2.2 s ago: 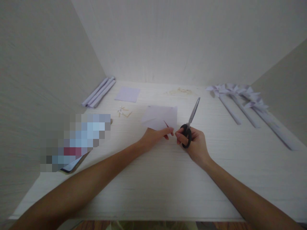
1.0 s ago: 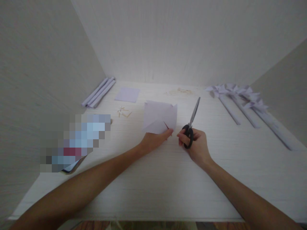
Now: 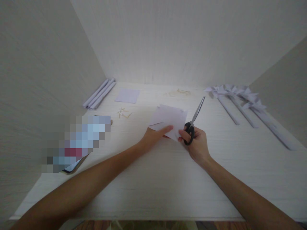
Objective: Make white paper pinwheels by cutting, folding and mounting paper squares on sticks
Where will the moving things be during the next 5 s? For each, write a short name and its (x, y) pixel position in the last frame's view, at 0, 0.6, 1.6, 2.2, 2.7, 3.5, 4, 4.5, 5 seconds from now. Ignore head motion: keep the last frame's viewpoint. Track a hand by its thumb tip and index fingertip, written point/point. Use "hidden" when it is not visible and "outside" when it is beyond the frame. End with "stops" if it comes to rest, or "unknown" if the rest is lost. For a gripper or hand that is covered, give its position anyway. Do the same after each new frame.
black-handled scissors: (192, 123) (209, 117) (193, 125) (189, 126) (187, 125) (188, 125) (188, 124) (189, 124) (173, 139)
white paper square with diagonal slits: (168, 121) (176, 121) (170, 115) (163, 115) (165, 116) (166, 117) (162, 116) (164, 116) (146, 108)
left hand: (172, 125)/(173, 127) (172, 129)/(172, 130) (174, 128)/(173, 125) (171, 124)/(167, 122) (172, 127)/(170, 125) (174, 127)/(172, 125) (170, 123)/(169, 122) (173, 126)/(171, 125) (157, 114)/(156, 112)
right hand: (178, 130)/(181, 134) (192, 120)/(193, 124) (177, 131)/(180, 132) (170, 139)/(175, 132) (171, 134)/(176, 133) (173, 131)/(177, 138) (174, 130)/(175, 134) (175, 130)/(175, 133) (171, 147)/(182, 157)

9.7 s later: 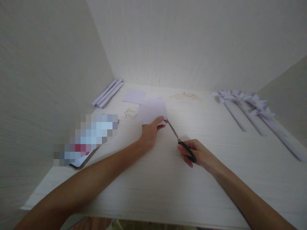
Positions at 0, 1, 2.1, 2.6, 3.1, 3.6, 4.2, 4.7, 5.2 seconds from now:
black-handled scissors: (179, 141) (178, 141) (177, 140) (177, 140) (177, 140) (188, 130) (192, 129) (192, 129) (200, 112)
white paper square with diagonal slits: (152, 111) (151, 111) (150, 112) (150, 112) (150, 112) (160, 114) (171, 121) (169, 120) (168, 120)
left hand: (164, 117)/(163, 116) (163, 116)/(162, 116) (163, 116)/(161, 115) (163, 116)/(161, 115) (163, 116)/(161, 115) (170, 121)/(168, 120) (179, 131)/(177, 132) (178, 129)/(175, 129) (176, 130)/(173, 128)
right hand: (174, 146)/(186, 159) (173, 147)/(184, 159) (172, 146)/(183, 158) (171, 145)/(183, 158) (171, 146)/(183, 158) (178, 137)/(182, 147) (181, 136)/(181, 140) (180, 135)/(181, 140) (194, 118)/(194, 124)

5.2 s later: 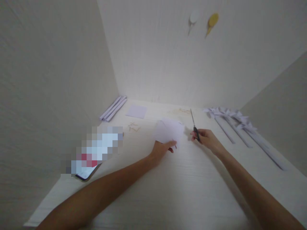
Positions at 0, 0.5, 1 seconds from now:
black-handled scissors: (195, 127) (169, 108) (167, 110)
right hand: (191, 131)/(191, 137) (171, 111)/(172, 109) (169, 111)/(170, 110)

